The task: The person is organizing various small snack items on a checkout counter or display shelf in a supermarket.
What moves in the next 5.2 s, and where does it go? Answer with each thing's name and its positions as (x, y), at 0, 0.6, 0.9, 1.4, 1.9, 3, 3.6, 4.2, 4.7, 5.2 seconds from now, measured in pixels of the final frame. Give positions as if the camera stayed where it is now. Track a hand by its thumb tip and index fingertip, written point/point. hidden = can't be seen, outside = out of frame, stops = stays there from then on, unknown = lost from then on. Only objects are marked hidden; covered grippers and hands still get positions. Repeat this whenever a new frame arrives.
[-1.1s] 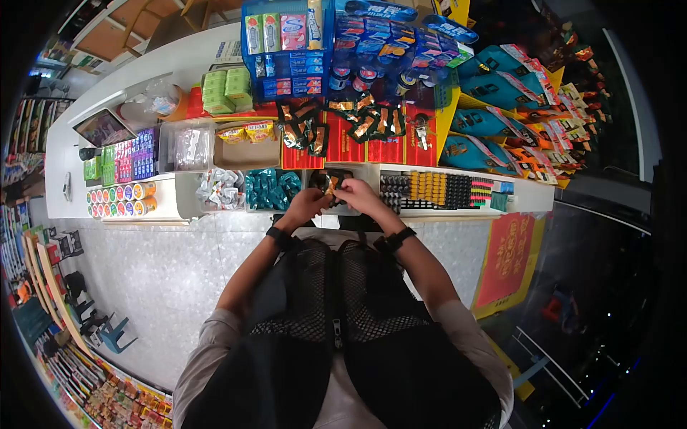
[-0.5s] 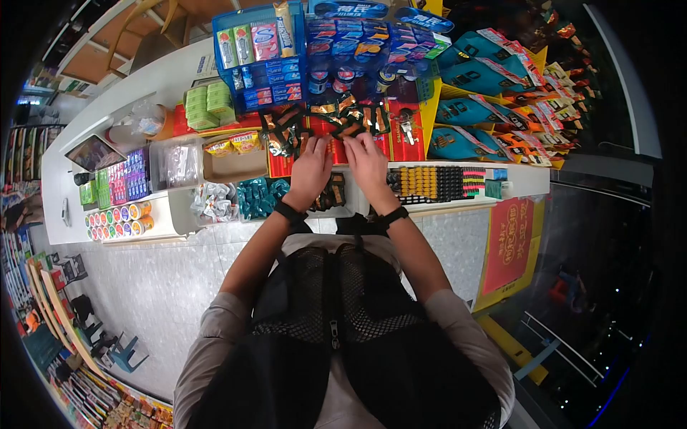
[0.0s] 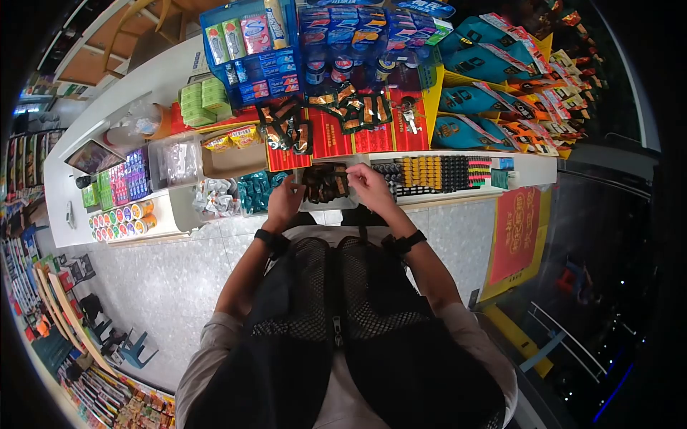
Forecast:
black and gold snack packet: (352, 120) (349, 132) (328, 163) hidden hidden hidden hidden hidden hidden hidden
black and gold snack packet: (368, 110) (367, 118) (350, 134) (350, 134) (341, 140) hidden hidden hidden hidden hidden
black and gold snack packet: hidden hidden (357, 107) (357, 107) (357, 107) (356, 112) (333, 161) hidden hidden hidden
black and gold snack packet: hidden hidden hidden hidden hidden hidden (361, 133) (360, 132) (357, 139) (331, 184)
left hand: (302, 186)/(298, 179) (326, 176)/(326, 171) (322, 181)/(317, 168) (300, 189)/(290, 180) (320, 179)/(315, 166) (329, 168)/(326, 149) (326, 173)/(318, 151) (310, 184)/(306, 183) (314, 187)/(312, 183) (332, 193)/(323, 195)
right hand: (349, 178)/(349, 171) (345, 145)/(350, 133) (349, 168)/(342, 155) (338, 171)/(342, 158) (347, 164)/(347, 139) (340, 129)/(345, 112) (346, 156)/(349, 148) (348, 167)/(349, 155) (362, 153)/(360, 131) (329, 200)/(337, 189)

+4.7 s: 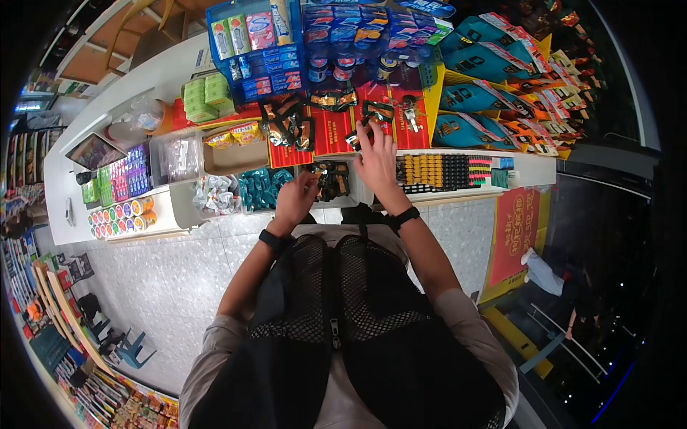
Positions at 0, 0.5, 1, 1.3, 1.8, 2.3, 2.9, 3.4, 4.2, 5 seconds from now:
black and gold snack packet: (359, 136) (332, 181) hidden hidden hidden hidden hidden hidden hidden hidden
black and gold snack packet: (378, 110) (378, 110) (384, 113) (364, 135) (332, 175) hidden hidden hidden hidden hidden
black and gold snack packet: (327, 101) (327, 101) (327, 101) (327, 101) (327, 101) (328, 101) (323, 151) (334, 167) hidden hidden
black and gold snack packet: hidden hidden hidden hidden hidden hidden (345, 100) (345, 100) (333, 148) hidden
left hand: (315, 183)/(314, 179) (334, 190)/(324, 192) (324, 181)/(321, 178) (320, 187)/(319, 183) (326, 186)/(323, 185) (310, 179)/(309, 178) (314, 180)/(316, 181) (322, 186)/(319, 182) (312, 178)/(314, 184) (311, 185)/(310, 182)
right hand: (363, 150)/(362, 128) (331, 197)/(339, 186) (380, 138)/(385, 119) (355, 152)/(361, 131) (337, 184)/(341, 170) (337, 121)/(337, 104) (330, 159)/(335, 149) (350, 173)/(352, 163) (339, 156)/(345, 147) (333, 124)/(331, 110)

